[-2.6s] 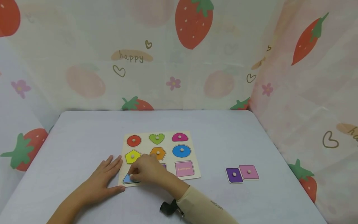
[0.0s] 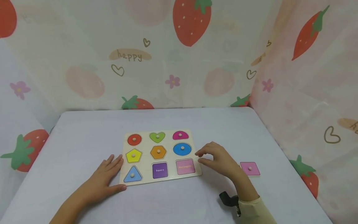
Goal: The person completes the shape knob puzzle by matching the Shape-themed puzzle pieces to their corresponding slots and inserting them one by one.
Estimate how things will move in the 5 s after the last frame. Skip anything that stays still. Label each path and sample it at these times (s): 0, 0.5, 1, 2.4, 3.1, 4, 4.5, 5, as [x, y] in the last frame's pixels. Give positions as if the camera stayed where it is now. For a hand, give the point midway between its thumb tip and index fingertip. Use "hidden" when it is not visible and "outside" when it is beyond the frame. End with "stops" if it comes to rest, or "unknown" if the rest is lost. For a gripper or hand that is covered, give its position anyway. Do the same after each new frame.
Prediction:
purple square puzzle piece: [235, 173] [235, 173] [235, 173] [232, 171] [217, 156] [180, 141] [167, 149] [161, 159]
right hand: [194, 155] [208, 154] [219, 159] [225, 166] [212, 152] [177, 139] [166, 147] [159, 155]

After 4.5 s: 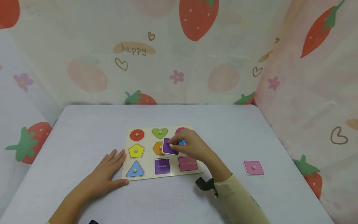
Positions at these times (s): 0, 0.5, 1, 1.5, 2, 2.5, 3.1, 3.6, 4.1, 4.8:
purple square puzzle piece: [171, 146] [164, 155] [162, 163] [162, 167] [161, 168] [162, 167] stops
right hand: [169, 144] [162, 151] [160, 159] [159, 163] [158, 165] [159, 163] [167, 154] [186, 144] [211, 139] [238, 148]

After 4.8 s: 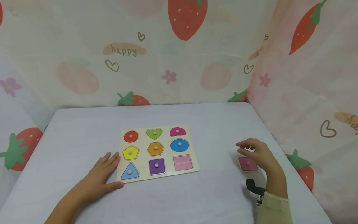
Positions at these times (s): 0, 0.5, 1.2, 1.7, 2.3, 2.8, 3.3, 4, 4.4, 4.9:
pink rectangle puzzle piece: [248, 164] [248, 164] [248, 164] [234, 155] [218, 141] [199, 142] [190, 151] [184, 161] stops
right hand: [231, 146] [237, 155] [238, 160] [227, 151] [212, 139] [193, 140] [185, 148] [179, 157] [179, 159] [178, 160]

